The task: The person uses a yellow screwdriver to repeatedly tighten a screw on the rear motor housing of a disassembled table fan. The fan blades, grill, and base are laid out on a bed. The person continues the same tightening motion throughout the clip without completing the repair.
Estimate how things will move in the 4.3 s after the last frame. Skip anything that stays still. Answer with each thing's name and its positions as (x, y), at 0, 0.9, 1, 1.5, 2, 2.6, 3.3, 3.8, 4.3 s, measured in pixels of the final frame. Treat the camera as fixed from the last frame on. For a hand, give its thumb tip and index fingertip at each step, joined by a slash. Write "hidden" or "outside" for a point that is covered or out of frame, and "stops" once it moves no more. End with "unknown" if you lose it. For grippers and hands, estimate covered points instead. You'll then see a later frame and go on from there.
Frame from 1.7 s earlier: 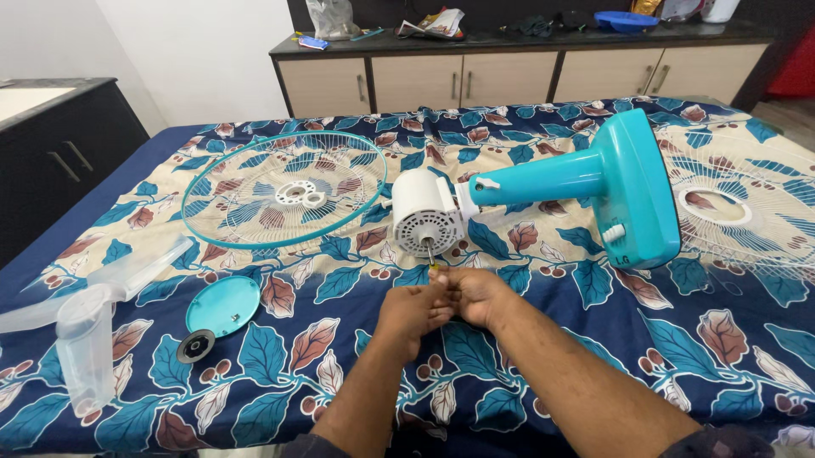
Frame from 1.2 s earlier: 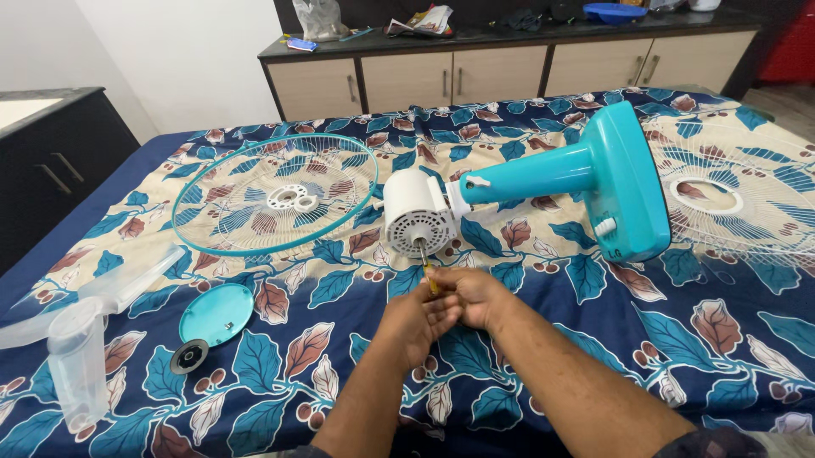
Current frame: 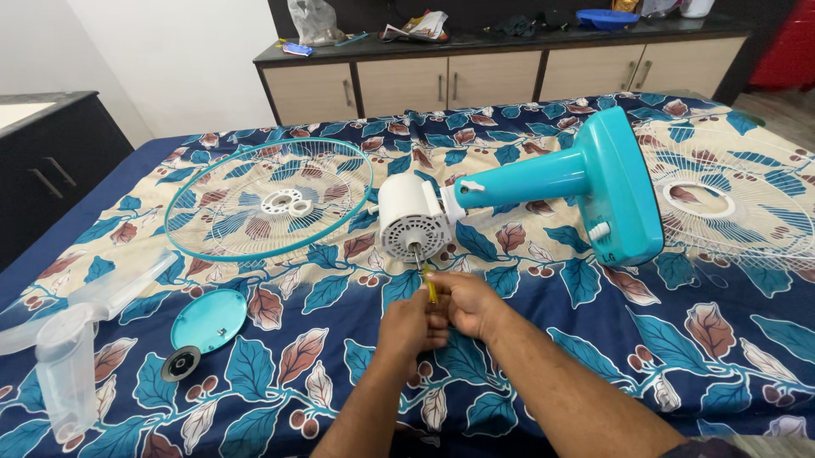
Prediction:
yellow screwdriver: (429, 284) (512, 264) (511, 264) (502, 261) (452, 274) (425, 285) stops
left hand: (420, 290)/(435, 308) (423, 246)/(411, 254) (422, 247)/(411, 255) (421, 249)/(408, 255) (430, 288)/(424, 281) (425, 320)/(421, 290) stops
right hand: (434, 275)/(428, 279) (495, 259)/(495, 254) (496, 259)/(496, 253) (485, 262)/(485, 253) (446, 283)/(443, 275) (429, 284)/(419, 284) stops

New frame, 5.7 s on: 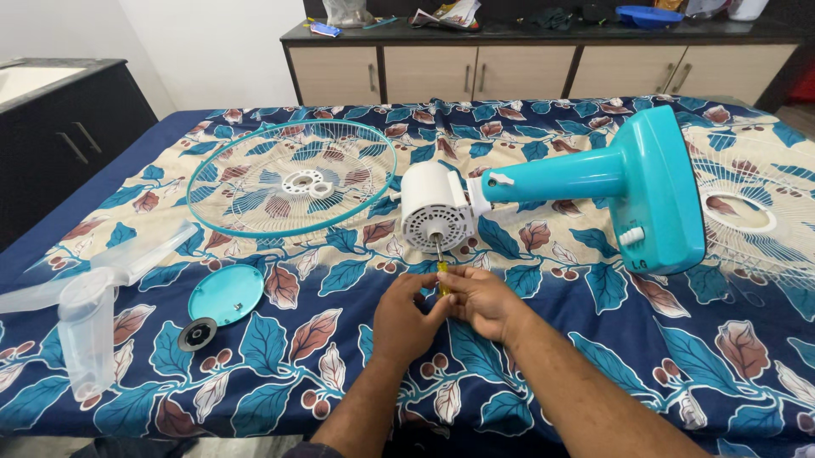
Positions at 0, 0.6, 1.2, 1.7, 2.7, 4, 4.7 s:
yellow screwdriver: (442, 271) (442, 272) (445, 272) (447, 272) (470, 277) (447, 271) (443, 276)
right hand: (447, 275)/(440, 275) (448, 276)/(441, 270) (456, 274)/(444, 278) (455, 275)/(444, 273) (462, 287)/(453, 271) (452, 280)/(436, 275) (450, 281)/(436, 277)

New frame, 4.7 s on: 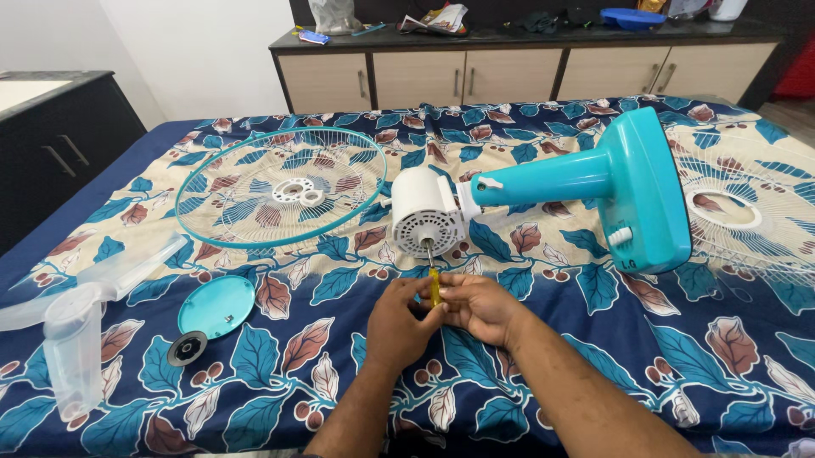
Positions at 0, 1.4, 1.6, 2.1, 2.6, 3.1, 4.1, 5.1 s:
yellow screwdriver: (434, 281) (435, 279) (437, 278) (518, 249) (508, 259) (505, 263) stops
left hand: (445, 307)/(432, 278) (451, 310)/(434, 278) (450, 314)/(432, 279) (421, 267)/(414, 259) (428, 250)/(420, 252) (431, 249)/(423, 254) (437, 250)/(425, 256) (300, 305)/(290, 309)
right hand: (441, 285)/(428, 282) (441, 278)/(436, 276) (443, 284)/(435, 277) (508, 267)/(506, 259) (513, 271)/(514, 259) (508, 275)/(510, 262) (507, 276)/(509, 263) (500, 284)/(506, 273)

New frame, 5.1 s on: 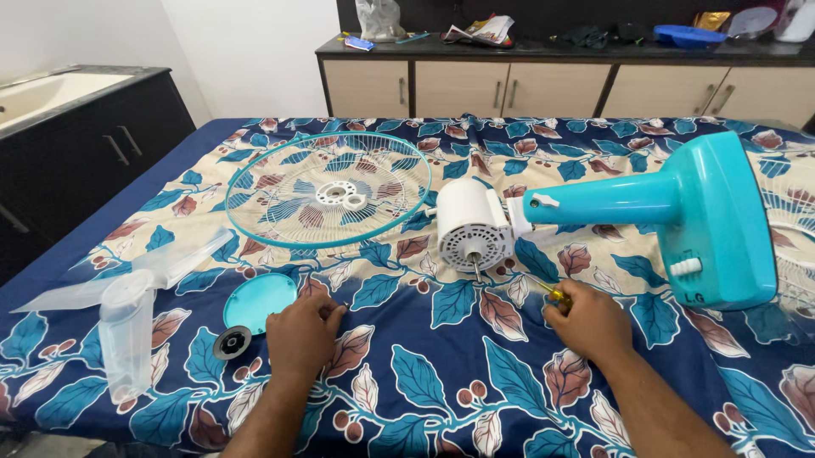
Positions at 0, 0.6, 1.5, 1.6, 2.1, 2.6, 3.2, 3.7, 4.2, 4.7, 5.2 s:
yellow screwdriver: (551, 291) (546, 298) (495, 279) (495, 279) (498, 289) (501, 291) (501, 292) (501, 290) (500, 288) stops
left hand: (343, 309)/(333, 312) (357, 317)/(343, 318) (502, 310)/(482, 279) (504, 313)/(485, 278) (504, 331)/(489, 278) (505, 330)/(487, 278) (510, 327)/(488, 279) (512, 326)/(487, 281) (511, 328)/(486, 281) (512, 329)/(490, 283) (506, 330)/(491, 294)
right hand: (548, 308)/(555, 296) (531, 321)/(551, 301) (494, 295)/(485, 286) (496, 296)/(485, 286) (501, 297)/(491, 282) (502, 295)/(494, 280) (510, 292)/(495, 283) (511, 289)/(496, 283) (505, 291)/(489, 284) (495, 288)/(487, 287) (496, 292)/(498, 279)

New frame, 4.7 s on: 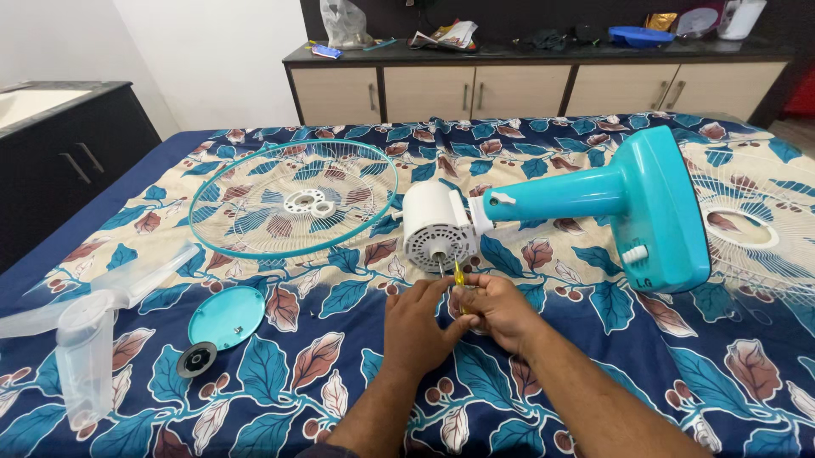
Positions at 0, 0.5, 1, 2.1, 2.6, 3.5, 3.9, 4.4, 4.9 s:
left hand: (474, 323)/(450, 280) (469, 324)/(453, 291) (469, 325)/(454, 288) (473, 321)/(456, 293) (473, 320)/(459, 292) (474, 321)/(457, 291) (475, 322)/(454, 300) (467, 320)/(459, 289) (471, 321)/(456, 294)

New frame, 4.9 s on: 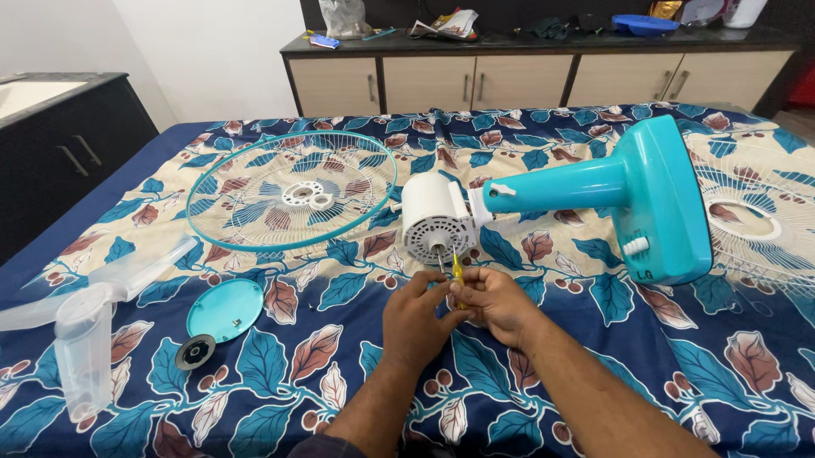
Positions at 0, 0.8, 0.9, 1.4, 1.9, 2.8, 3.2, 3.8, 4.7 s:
yellow screwdriver: (457, 274) (459, 272) (458, 271) (459, 273) (457, 274) (458, 274) (460, 274) (468, 275) (474, 239)
left hand: (469, 313)/(455, 286) (471, 312)/(455, 286) (470, 309)/(453, 287) (471, 308)/(451, 295) (474, 313)/(450, 301) (474, 314)/(452, 281) (474, 313)/(451, 289) (468, 317)/(447, 288) (446, 289)/(435, 282)
right hand: (457, 281)/(450, 279) (466, 277)/(451, 285) (459, 275)/(448, 283) (456, 280)/(451, 285) (452, 279)/(446, 285) (459, 276)/(449, 285) (459, 279)/(450, 286) (473, 285)/(463, 281) (475, 248)/(477, 238)

